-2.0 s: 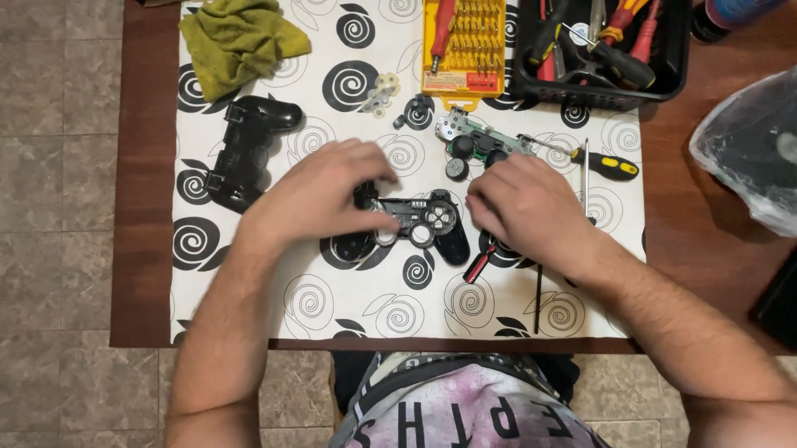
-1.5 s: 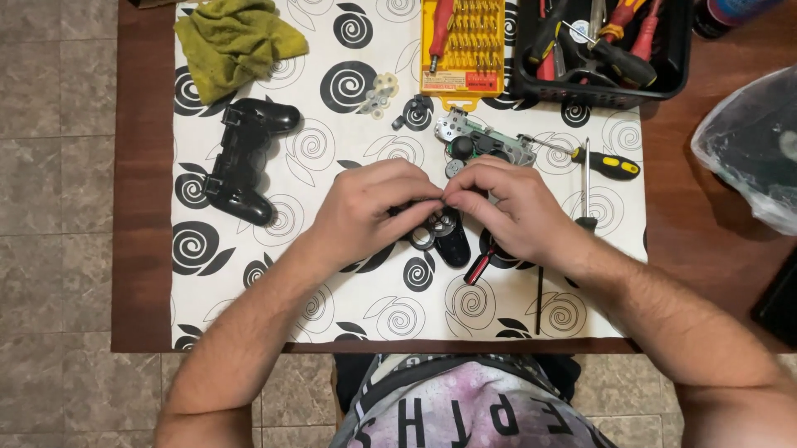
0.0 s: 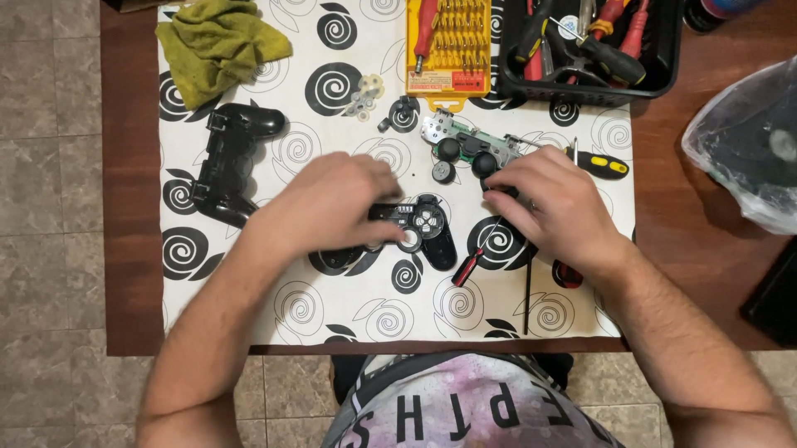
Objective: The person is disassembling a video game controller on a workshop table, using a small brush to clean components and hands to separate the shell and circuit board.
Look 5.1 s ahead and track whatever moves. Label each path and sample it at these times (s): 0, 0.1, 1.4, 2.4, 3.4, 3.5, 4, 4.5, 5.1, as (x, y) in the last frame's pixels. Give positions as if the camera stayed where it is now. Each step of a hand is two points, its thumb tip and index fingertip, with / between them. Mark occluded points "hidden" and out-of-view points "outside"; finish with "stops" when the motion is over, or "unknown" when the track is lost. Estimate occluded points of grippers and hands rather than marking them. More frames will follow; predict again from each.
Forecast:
black controller front shell with buttons: (390, 227) (386, 237) stops
controller circuit board with thumbsticks: (472, 142) (472, 142) (473, 135) (475, 137) (475, 137) (475, 137) (475, 134) (482, 128) (482, 129)
left hand: (402, 240)/(391, 204) (394, 252)/(388, 213) (434, 206)/(441, 202) (428, 205)/(431, 200) (417, 203)/(423, 203) (417, 189)/(423, 186) (437, 181)/(425, 156) (438, 149)/(429, 150) (390, 280)/(410, 194)
right hand: (486, 192)/(487, 182) (467, 198)/(470, 189) (480, 180)/(479, 165) (460, 201)/(452, 194) (456, 201)/(450, 196) (469, 188)/(459, 185) (489, 183)/(497, 124) (509, 141)/(507, 117) (509, 139)/(510, 119)

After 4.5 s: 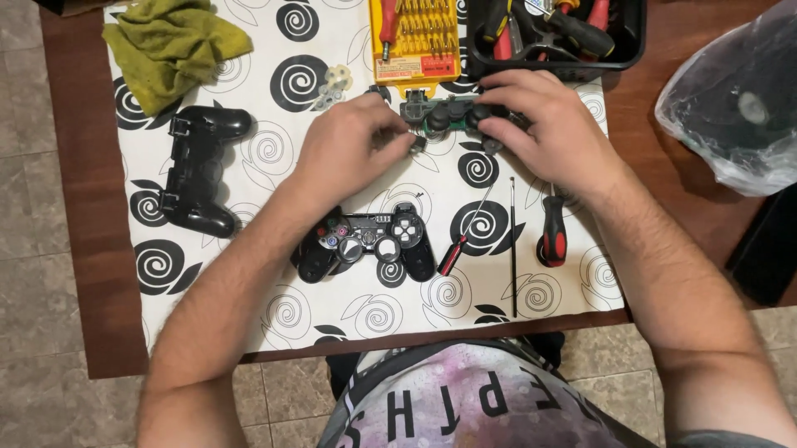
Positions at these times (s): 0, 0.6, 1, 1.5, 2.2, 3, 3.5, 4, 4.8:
black controller front shell with buttons: (367, 238) (370, 237) (353, 209) (291, 163) (361, 227) (368, 236) (373, 229) (290, 137) (378, 206)
left hand: (412, 137)/(404, 139) (375, 275)/(388, 186) (357, 239)/(365, 188) (293, 202)/(280, 123) (360, 260)/(368, 199) (340, 256)/(319, 166) (376, 256)/(390, 194) (299, 177)/(282, 85) (383, 235)/(394, 166)
right hand: (483, 124)/(480, 99) (483, 122)/(483, 100) (482, 125)/(481, 104) (474, 154)/(474, 103) (419, 196)/(425, 191) (438, 185)/(447, 184) (452, 211)/(452, 207) (480, 168)/(472, 156) (457, 196)/(454, 186)

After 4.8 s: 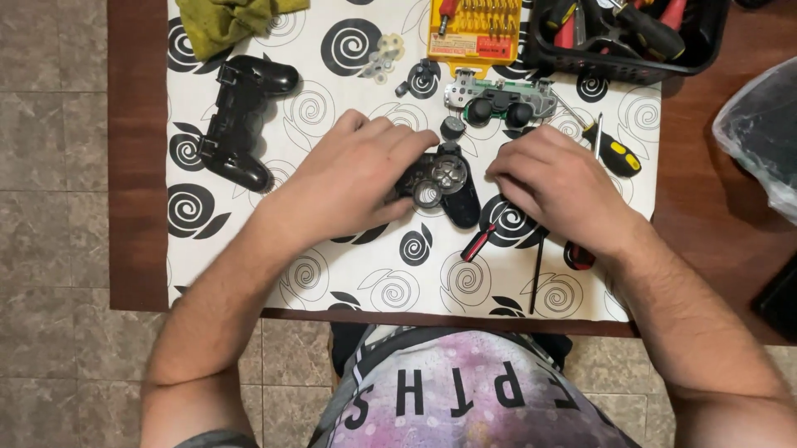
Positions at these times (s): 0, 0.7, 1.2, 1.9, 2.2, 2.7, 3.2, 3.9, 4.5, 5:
black controller front shell with buttons: (412, 180) (404, 203) stops
controller circuit board with thumbsticks: (499, 102) (499, 102) (499, 102) (500, 102) (501, 100) (498, 92) (499, 86) (504, 85) (508, 56) (513, 46)
left hand: (414, 210)/(436, 142) (396, 136)/(393, 95) (393, 91)/(387, 88) (439, 97)/(447, 73) (448, 93)/(453, 74) (448, 79)/(456, 56) (451, 85)/(456, 41) (489, 97)/(496, 76) (488, 75)/(492, 68) (472, 67)/(490, 34)
right hand: (493, 182)/(491, 172) (480, 193)/(473, 184) (480, 193)/(471, 182) (570, 111)/(566, 83) (561, 117)/(558, 90) (558, 110)/(555, 85) (562, 97)/(557, 76) (565, 93)/(555, 74) (584, 85)/(576, 65) (531, 99)/(530, 84)

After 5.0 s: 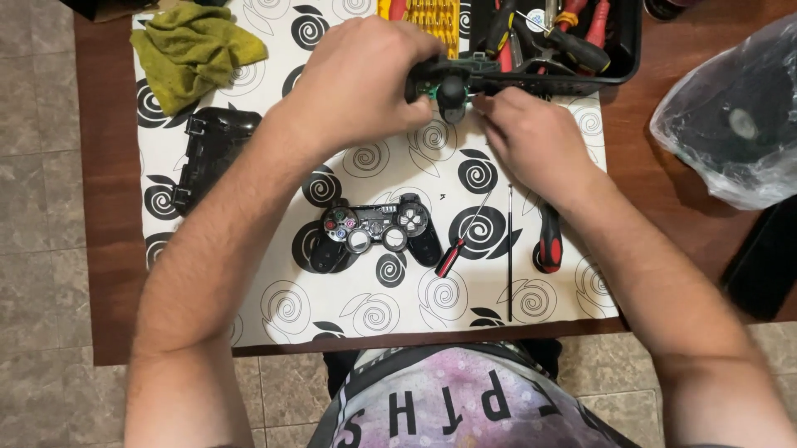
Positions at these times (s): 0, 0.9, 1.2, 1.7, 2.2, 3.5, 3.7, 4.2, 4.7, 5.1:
controller circuit board with thumbsticks: (453, 77) (457, 110) (450, 108) (439, 121) (450, 114) (454, 112) (461, 124) (458, 123) (463, 119) (463, 119)
left hand: (417, 100)/(431, 69) (447, 130)/(443, 114) (438, 128)/(436, 108) (425, 141)/(428, 118) (434, 136)/(436, 115) (439, 129)/(446, 112) (457, 135)/(456, 120) (421, 129)/(422, 93) (426, 104)/(428, 99) (426, 100)/(428, 97)
right hand: (481, 120)/(478, 107) (458, 188)/(459, 177) (483, 177)/(481, 164) (471, 186)/(472, 171) (451, 192)/(453, 182) (497, 145)/(497, 103) (504, 148)/(504, 99) (503, 140)/(500, 113) (512, 117)/(506, 107) (512, 113)/(509, 98)

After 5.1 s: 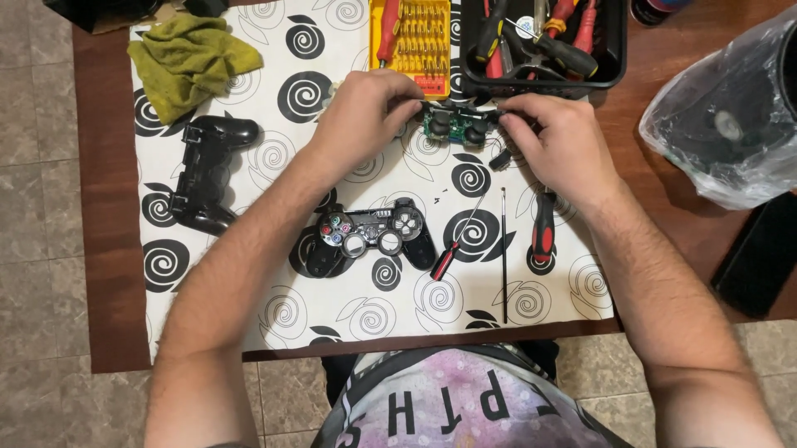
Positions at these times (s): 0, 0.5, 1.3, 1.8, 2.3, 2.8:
left hand: (420, 106)/(422, 102) (417, 102)/(421, 104) (418, 121)/(420, 118) (404, 150)/(418, 109) (439, 120)/(444, 117) (446, 113)/(441, 115)
right hand: (505, 117)/(501, 103) (505, 117)/(502, 104) (494, 136)/(496, 117) stops

